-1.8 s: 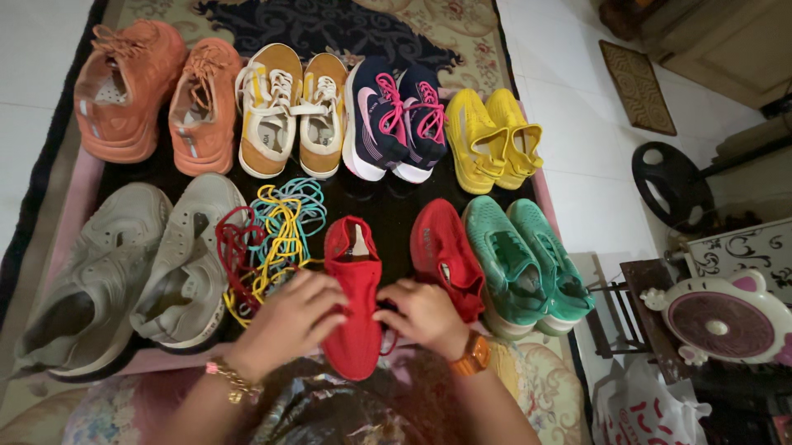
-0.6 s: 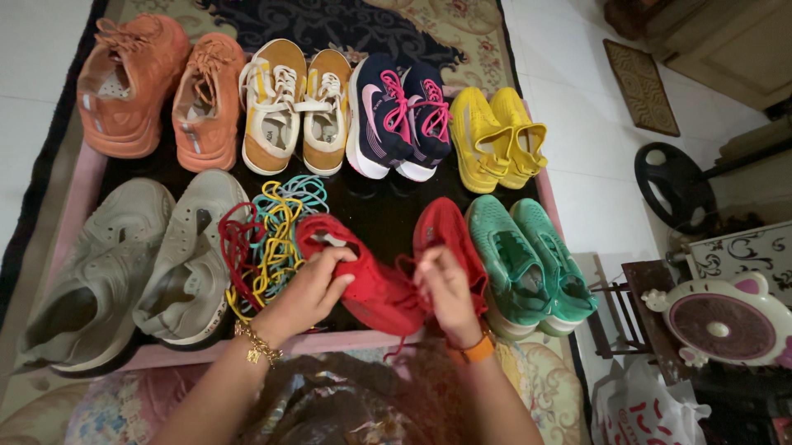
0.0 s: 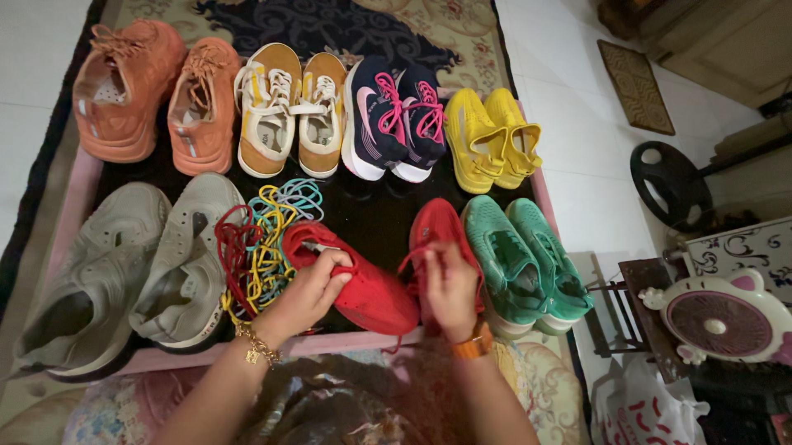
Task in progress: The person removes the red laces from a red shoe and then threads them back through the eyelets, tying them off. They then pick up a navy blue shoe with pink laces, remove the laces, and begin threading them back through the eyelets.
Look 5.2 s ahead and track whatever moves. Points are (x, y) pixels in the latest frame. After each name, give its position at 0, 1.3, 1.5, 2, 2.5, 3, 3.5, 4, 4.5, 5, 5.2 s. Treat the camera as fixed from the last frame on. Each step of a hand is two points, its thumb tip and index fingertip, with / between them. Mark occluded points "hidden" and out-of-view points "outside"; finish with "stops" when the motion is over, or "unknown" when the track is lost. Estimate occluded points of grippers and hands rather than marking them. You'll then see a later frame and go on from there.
red knit shoe: (355, 282) (356, 261) (339, 263) (342, 277) (374, 258) (360, 262) (513, 268) (464, 264) (448, 255) (445, 255) (441, 262)
red knit shoe: (438, 232) (438, 232) (438, 232) (438, 232) (438, 232) (438, 232) (462, 255) (422, 258) (419, 272) (410, 280) (401, 286)
red shoelace: (412, 262) (283, 283) (231, 229) (236, 246) stops
navy and pink sneaker: (372, 119) (372, 119) (372, 119) (372, 119) (372, 119) (372, 119) (372, 119) (372, 119) (378, 110) (384, 116) (381, 149)
navy and pink sneaker: (420, 124) (420, 124) (420, 124) (420, 124) (420, 124) (420, 124) (420, 124) (420, 124) (431, 122) (435, 143) (437, 160)
pink shoelace: (389, 105) (389, 105) (389, 105) (389, 105) (389, 105) (389, 105) (389, 105) (389, 105) (389, 105) (398, 109) (387, 127)
left hand: (347, 276)/(344, 263) (269, 283)/(284, 261) (256, 246)/(255, 226) (319, 297)/(294, 232) (360, 342)/(351, 328) (376, 342)/(376, 329) (461, 335)/(465, 291) (428, 334)/(423, 309) (414, 157)/(428, 134) (412, 181)/(420, 155) (421, 195)/(429, 156)
right hand: (429, 254)/(427, 251) (344, 306)/(323, 298) (345, 286)/(347, 253) (369, 292)/(358, 288) (386, 278)/(375, 277) (394, 260)/(383, 245) (552, 270)/(551, 256) (482, 273)/(466, 256) (396, 329)/(413, 288) (416, 312)/(433, 304) (408, 333)/(427, 311)

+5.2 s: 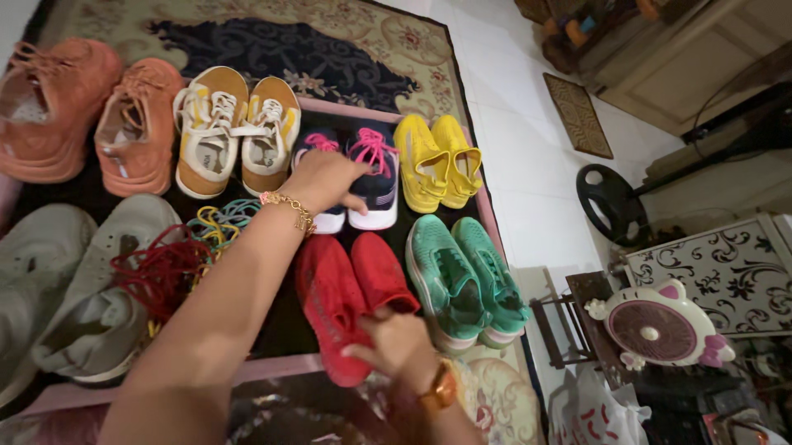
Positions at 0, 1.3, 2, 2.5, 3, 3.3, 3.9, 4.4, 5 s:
red knit shoe: (381, 278) (368, 142) stops
red knit shoe: (332, 305) (323, 136) stops
navy and pink sneaker: (317, 167) (272, 293) (297, 280) (298, 293) (288, 362) (297, 338) (283, 328) (278, 337) (285, 338)
navy and pink sneaker: (372, 177) (344, 266) (379, 283) (369, 271) (351, 274) stops
pink shoelace: (321, 145) (285, 283) (303, 279) (304, 285) (303, 343) (318, 330) (292, 318) (288, 325) (294, 324)
left hand: (360, 212)/(367, 173) (330, 372)/(326, 363) (329, 373)/(319, 351) (286, 383)/(289, 361) (182, 400)/(208, 388) (221, 316)/(248, 290) (276, 301)/(276, 277) (283, 308)/(282, 288) (278, 312)/(275, 275)
right hand: (345, 353)/(366, 329) (399, 216)/(406, 188) (420, 293)/(406, 258) (388, 295)/(378, 265) (349, 394)/(333, 286) (323, 413)/(341, 307) (323, 313)/(319, 275) (305, 307)/(296, 296) (320, 304)/(305, 289)

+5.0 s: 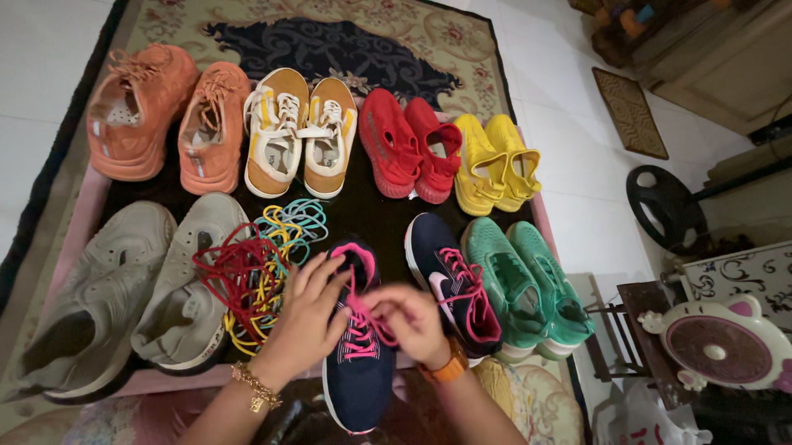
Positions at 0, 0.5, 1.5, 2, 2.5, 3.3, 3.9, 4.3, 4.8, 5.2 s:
pink shoelace: (363, 323) (360, 325) (356, 325) (373, 308) (370, 307) (353, 320) stops
left hand: (347, 311)/(345, 275) (350, 314)/(353, 305) (357, 316)/(348, 298) (357, 308)/(353, 296) (356, 302)/(351, 294) (273, 296)/(282, 296) (340, 314)/(345, 296) (348, 309)/(341, 294) stops
right hand: (386, 304)/(373, 290) (380, 300)/(374, 283) (362, 313)/(358, 303) (459, 260)/(457, 259) (486, 249)/(491, 233) (366, 306)/(366, 295) (359, 305)/(358, 297) (360, 303)/(361, 296) (363, 302)/(364, 294) (365, 300)/(369, 297)

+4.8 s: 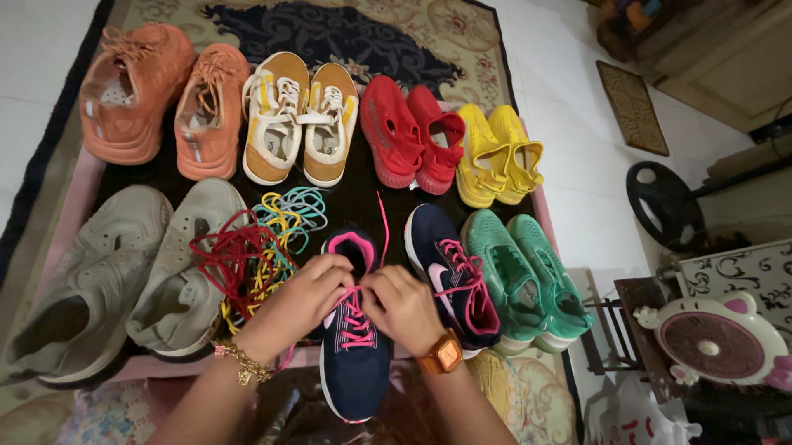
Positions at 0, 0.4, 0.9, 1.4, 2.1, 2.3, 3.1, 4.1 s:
pink shoelace: (354, 315) (354, 312) (365, 303) (361, 307) (361, 313) stops
left hand: (346, 293)/(347, 283) (348, 295)/(347, 284) (347, 292)/(344, 284) (229, 244)/(236, 262) (294, 283)/(309, 254) (332, 314)/(342, 300) (334, 312)/(347, 283) (346, 327)/(364, 272)
right hand: (367, 291)/(368, 284) (368, 290)/(373, 286) (428, 278)/(434, 267) (508, 257)/(508, 248) (403, 300)/(398, 285) (392, 308)/(387, 298) (378, 316)/(376, 303) (371, 322)/(372, 319)

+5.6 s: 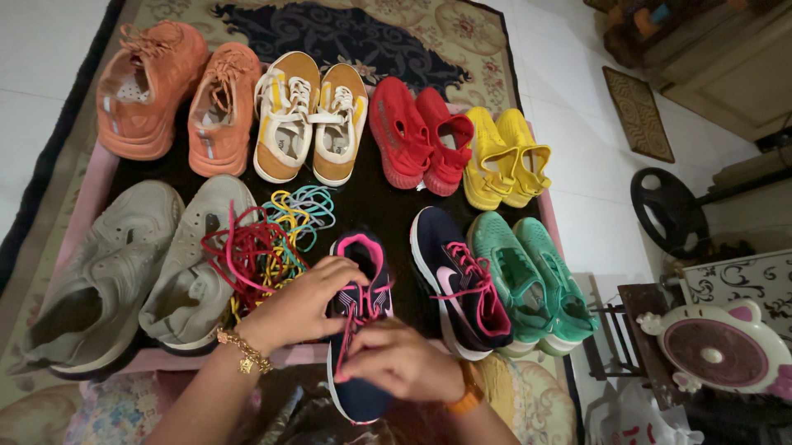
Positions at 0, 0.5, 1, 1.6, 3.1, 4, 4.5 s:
pink shoelace: (354, 324) (358, 329) (351, 320) (342, 311) (346, 309) (364, 320) (362, 319)
left hand: (346, 325)/(365, 285) (352, 326)/(351, 313) (332, 313)/(310, 307) (267, 318)/(266, 305) (289, 311)/(282, 299) (338, 300)/(367, 267) (335, 294)/(353, 277)
right hand: (357, 373)/(345, 374) (384, 322)/(363, 316) (387, 293)/(373, 278) (390, 290)/(375, 278) (388, 289)/(373, 275) (384, 310)/(379, 298) (382, 333)/(386, 326)

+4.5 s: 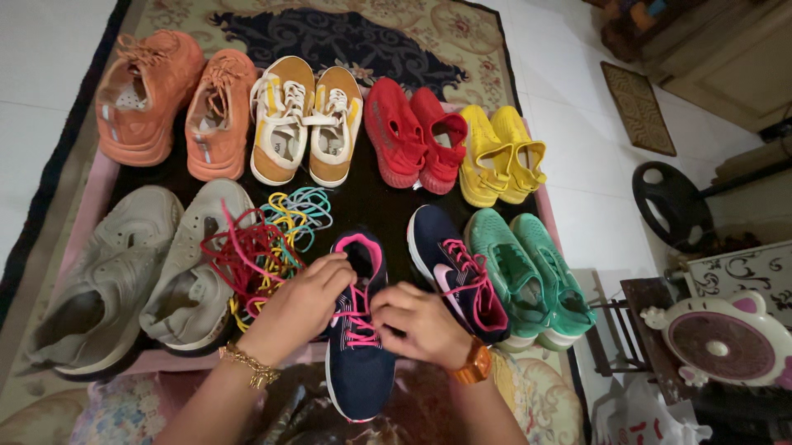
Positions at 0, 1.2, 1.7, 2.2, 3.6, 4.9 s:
pink shoelace: (359, 319) (362, 317) (369, 316) (365, 317) (376, 318) (379, 303)
left hand: (332, 294)/(350, 277) (333, 295)/(354, 276) (329, 296)/(352, 276) (331, 293)/(353, 274) (329, 295)/(353, 275) (337, 294)/(332, 287)
right hand: (379, 333)/(382, 325) (391, 312)/(390, 297) (417, 301)/(415, 289) (403, 301)/(405, 296) (458, 272)/(458, 269) (467, 265)/(459, 255)

